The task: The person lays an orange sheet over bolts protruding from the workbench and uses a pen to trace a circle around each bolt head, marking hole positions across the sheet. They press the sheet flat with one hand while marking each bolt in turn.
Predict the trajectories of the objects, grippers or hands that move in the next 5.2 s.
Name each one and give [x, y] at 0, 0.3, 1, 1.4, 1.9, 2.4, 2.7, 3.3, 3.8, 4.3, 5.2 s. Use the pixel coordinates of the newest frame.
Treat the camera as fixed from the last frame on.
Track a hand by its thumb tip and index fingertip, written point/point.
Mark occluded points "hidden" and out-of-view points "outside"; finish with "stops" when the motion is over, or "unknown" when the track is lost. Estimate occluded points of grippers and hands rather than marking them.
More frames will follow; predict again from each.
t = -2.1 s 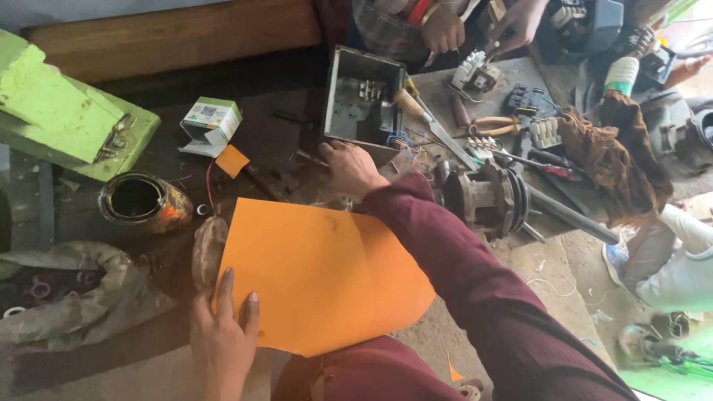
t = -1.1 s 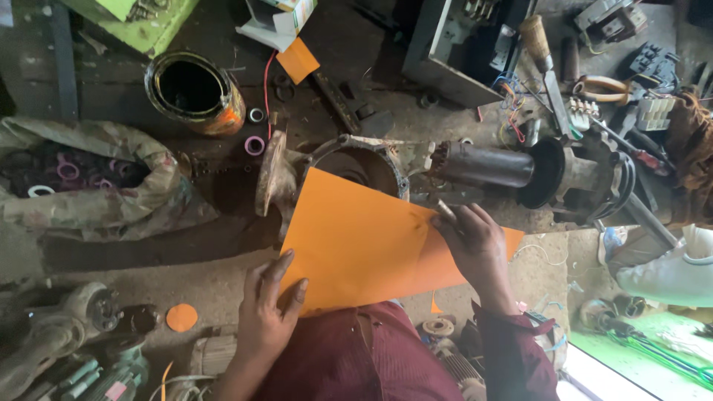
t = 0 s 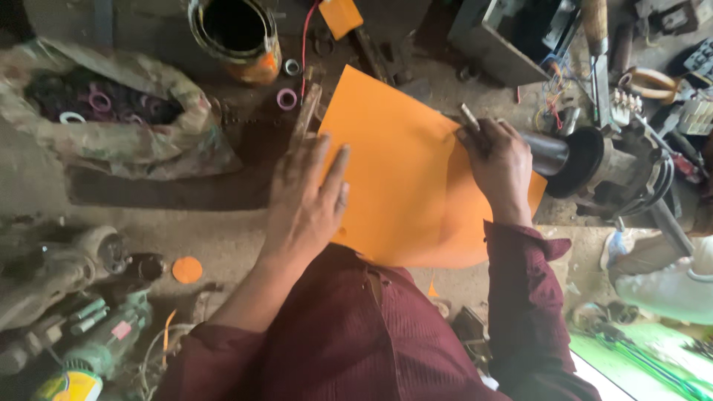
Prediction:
large orange sheet: [407, 178] [413, 186] [400, 191] [409, 189] [402, 202] [409, 178] [409, 183] stops
pen-like metal rod: [472, 123] [472, 128] [433, 142] [392, 111] [402, 176] [454, 117] [418, 110] [420, 81] [439, 109] [437, 96] [452, 105]
left hand: [352, 185]/[348, 144] [357, 189]/[351, 142] [364, 181]/[350, 133] [367, 182]/[360, 142] [364, 191]/[360, 164] [366, 176]/[360, 133] [366, 172]/[357, 130] [366, 170]/[355, 128] [370, 166]/[355, 123] [373, 165]/[358, 123] [388, 142]/[388, 98]
right hand: [464, 132]/[478, 131] [459, 137]/[474, 136] [427, 145]/[433, 134] [384, 120]/[387, 106] [400, 154]/[393, 143] [445, 124]/[448, 114] [412, 122]/[420, 104] [416, 100]/[424, 83] [434, 108]/[449, 97] [430, 95]/[473, 56] [444, 104]/[502, 69]

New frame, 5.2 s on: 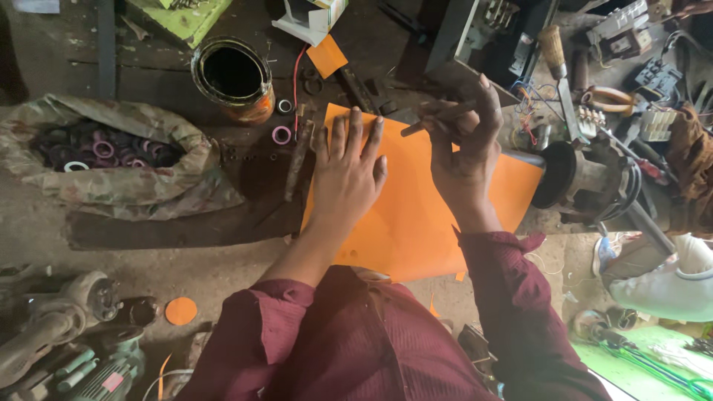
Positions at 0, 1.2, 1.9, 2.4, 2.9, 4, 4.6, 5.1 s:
pen-like metal rod: [439, 118] [451, 123] [428, 119] [403, 115] [391, 118] [418, 97] [401, 118] [397, 86]
left hand: [380, 159]/[377, 117] [384, 117]/[376, 112] [381, 162]/[367, 123] [380, 160]/[363, 143] stops
right hand: [431, 118]/[482, 81] [441, 126]/[494, 93] [419, 122]/[462, 86] [400, 118]/[427, 80] [399, 121]/[399, 103] [419, 93]/[459, 51] [394, 123]/[406, 93] [397, 87]/[419, 36]

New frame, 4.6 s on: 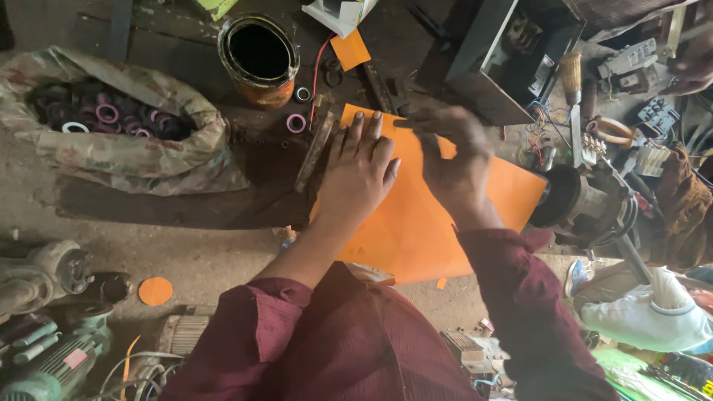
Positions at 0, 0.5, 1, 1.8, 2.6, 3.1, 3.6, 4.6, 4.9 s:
large orange sheet: [417, 200] [418, 200] [417, 198] [416, 199] [429, 199] [432, 203] [426, 202] [420, 207] [419, 203]
pen-like metal rod: [429, 124] [427, 91] [453, 111] [481, 140] [509, 230] [522, 237] [486, 248] [389, 187] [384, 175]
left hand: [395, 160]/[381, 144] [395, 159]/[382, 143] [393, 159]/[380, 146] [381, 147]/[381, 139] [390, 122]/[393, 119] [335, 199]/[338, 172] [340, 186]/[335, 152] [340, 208]/[334, 182] [342, 209]/[334, 184]
right hand: [418, 128]/[440, 100] [425, 92]/[461, 44] [455, 104]/[517, 81] [474, 143]/[538, 135] [498, 226]/[561, 229] [512, 233]/[573, 236] [477, 244]/[539, 249] [387, 190]/[421, 178] [380, 177]/[404, 156]

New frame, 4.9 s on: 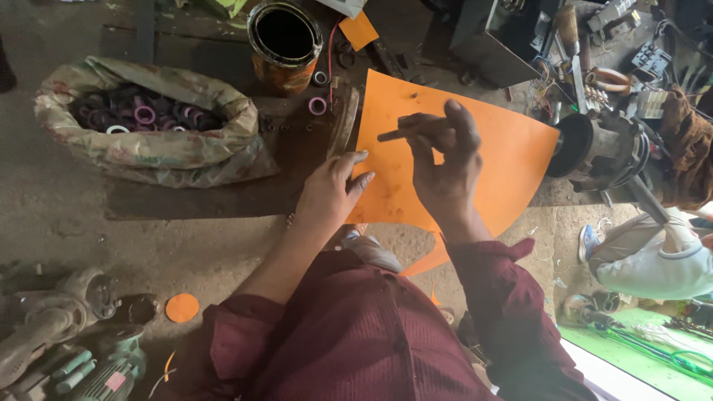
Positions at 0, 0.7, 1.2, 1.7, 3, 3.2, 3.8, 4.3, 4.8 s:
pen-like metal rod: [414, 130] [400, 151] [422, 131] [384, 120] [383, 152] [379, 144] [468, 152] [514, 245] [525, 240]
left hand: [372, 176]/[362, 154] [371, 180]/[364, 156] [370, 179]/[363, 154] [372, 178]/[364, 155] [370, 178]/[361, 157] [370, 177]/[361, 154] [366, 163]/[368, 155] [366, 162]/[368, 156] [358, 159]/[366, 146]
right hand: [409, 135]/[433, 105] [405, 153]/[420, 132] [420, 136]/[464, 107] [387, 126]/[400, 78] [384, 153]/[378, 145] [384, 147]/[377, 140] [463, 155]/[524, 141] [517, 248]/[570, 249] [521, 240]/[580, 242]

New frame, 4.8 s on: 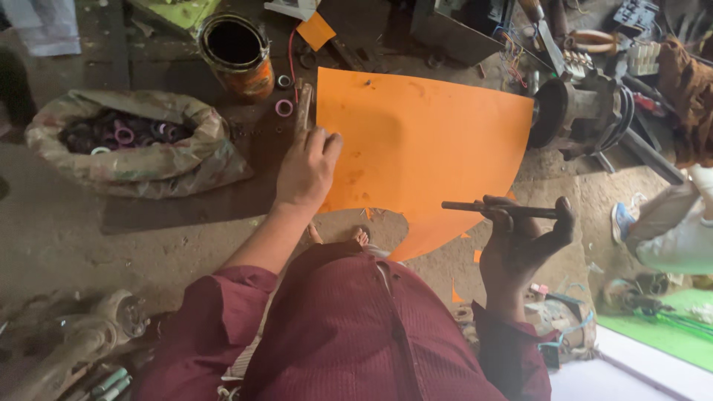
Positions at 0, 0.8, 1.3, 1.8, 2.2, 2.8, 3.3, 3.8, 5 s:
large orange sheet: [421, 150] [421, 151] [419, 154] [409, 140] [413, 135] stops
pen-like metal rod: [501, 209] [493, 203] [486, 186] [418, 161] [405, 160] [381, 162] [408, 168] [378, 180] [408, 177]
left hand: [329, 152]/[335, 137] [354, 185]/[360, 170] [355, 193]/[357, 175] [349, 195]/[358, 163] [356, 202]/[362, 170] [352, 209]/[363, 184] [355, 209]/[363, 186] [354, 209]/[362, 187] [350, 213]/[363, 189]
right hand: [499, 211]/[556, 204] [487, 205]/[544, 189] [483, 186]/[540, 164] [419, 163]/[453, 137] [409, 162]/[437, 134] [381, 161]/[392, 134] [412, 168]/[444, 147] [380, 181]/[378, 178] [419, 180]/[462, 162]

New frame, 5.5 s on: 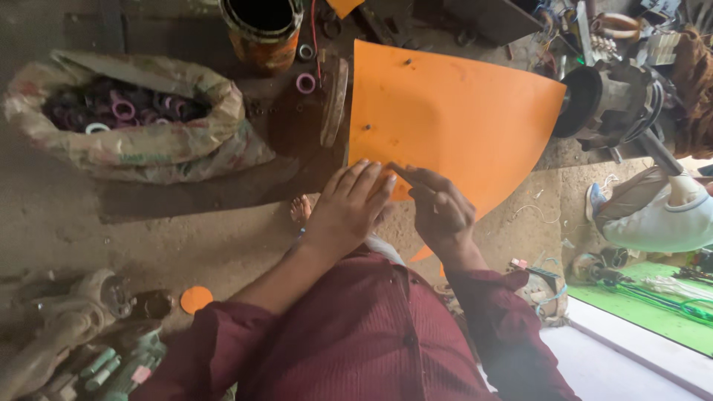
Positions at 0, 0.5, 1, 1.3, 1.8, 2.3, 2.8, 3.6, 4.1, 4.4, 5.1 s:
pen-like metal rod: [414, 182] [500, 218] [526, 232] [531, 227] [514, 194] [490, 170] [464, 160] [489, 190] [455, 180] [447, 153] [475, 178]
left hand: [384, 204]/[389, 175] [387, 177]/[392, 168] [389, 177]/[392, 163] [418, 193]/[431, 169] [401, 191]/[417, 161] [402, 202]/[417, 176] [403, 205]/[421, 181] [404, 209]/[428, 187] [403, 210]/[426, 187] [405, 210]/[427, 188] [412, 210]/[422, 190]
right hand: [423, 186]/[422, 191] [499, 218]/[554, 226] [524, 231]/[585, 245] [527, 225]/[585, 236] [509, 191]/[570, 184] [484, 167]/[519, 155] [460, 164]/[477, 140] [482, 188]/[535, 186] [450, 177]/[453, 168] [455, 156]/[468, 123] [487, 182]/[539, 170]

